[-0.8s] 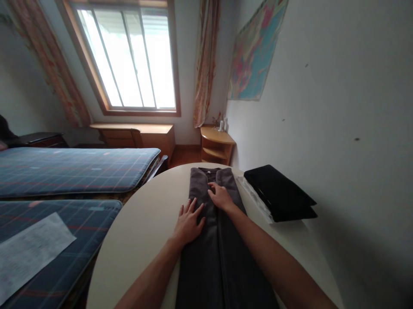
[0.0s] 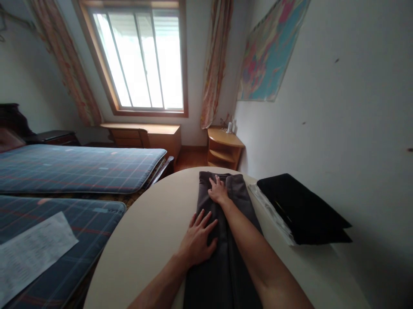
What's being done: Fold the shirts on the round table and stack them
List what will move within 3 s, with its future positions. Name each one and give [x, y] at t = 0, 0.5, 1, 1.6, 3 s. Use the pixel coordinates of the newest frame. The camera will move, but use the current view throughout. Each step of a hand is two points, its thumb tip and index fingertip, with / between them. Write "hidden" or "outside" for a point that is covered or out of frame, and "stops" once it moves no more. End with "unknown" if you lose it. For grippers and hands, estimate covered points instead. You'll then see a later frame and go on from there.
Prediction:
left hand: [215, 241]/[219, 220] [217, 242]/[219, 220] [216, 238]/[218, 219] [213, 221]/[213, 207] outside
right hand: [210, 190]/[211, 180] [196, 188]/[199, 180] [211, 190]/[210, 185] [218, 214]/[225, 199] outside

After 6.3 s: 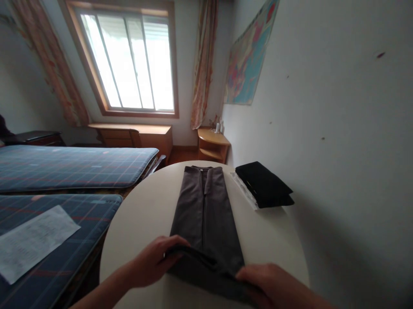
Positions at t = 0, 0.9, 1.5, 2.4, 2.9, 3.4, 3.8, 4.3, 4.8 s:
dark grey garment: [205, 225] [204, 207] [206, 240] [206, 236] [207, 230] stops
left hand: [179, 252]/[188, 248] [186, 240]/[189, 236] [176, 308]/[185, 305] [189, 233]/[193, 228] [194, 195]/[198, 192] [185, 212]/[195, 211] [189, 202]/[195, 199] [188, 186]/[188, 179] [186, 190]/[184, 183]

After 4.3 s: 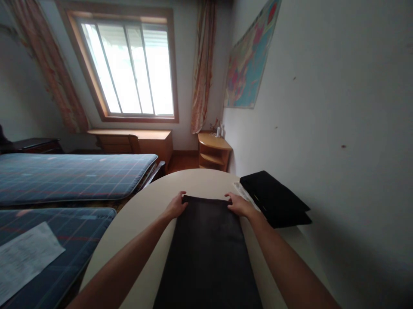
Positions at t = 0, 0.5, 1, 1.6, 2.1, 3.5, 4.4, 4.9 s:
dark grey garment: [207, 251] [208, 250] [209, 237] [210, 263] [214, 260] [211, 263] [226, 280] [279, 223]
left hand: [186, 201]/[187, 192] [185, 204]/[183, 196] [183, 192]/[185, 188] [173, 257]/[173, 246] [162, 290]/[174, 278] [184, 251]/[191, 245] [179, 251]/[187, 236] [177, 249]/[184, 233]
right hand: [229, 204]/[224, 195] [230, 207]/[228, 201] [235, 193]/[231, 189] [252, 247]/[247, 240] [250, 269]/[248, 233] [226, 240]/[220, 222] [219, 257]/[218, 244] [257, 194]/[258, 186]

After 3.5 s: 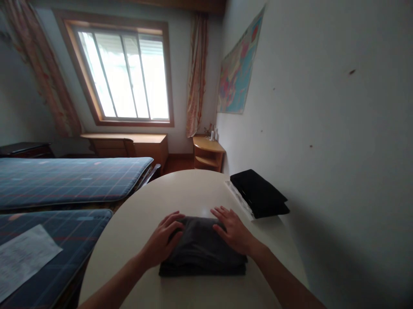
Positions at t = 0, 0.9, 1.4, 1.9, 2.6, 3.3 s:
dark grey garment: [203, 246] [215, 258] [258, 208] [255, 187] [259, 187] [259, 187]
left hand: [180, 237]/[186, 233] [175, 239]/[182, 226] [173, 238]/[179, 224] [171, 239]/[179, 225] [192, 226]/[194, 213] [193, 230]/[197, 217]
right hand: [216, 227]/[212, 212] [210, 240]/[210, 231] [242, 186]/[243, 180] [252, 176]/[260, 173] [215, 209]/[217, 199] [208, 230]/[210, 217]

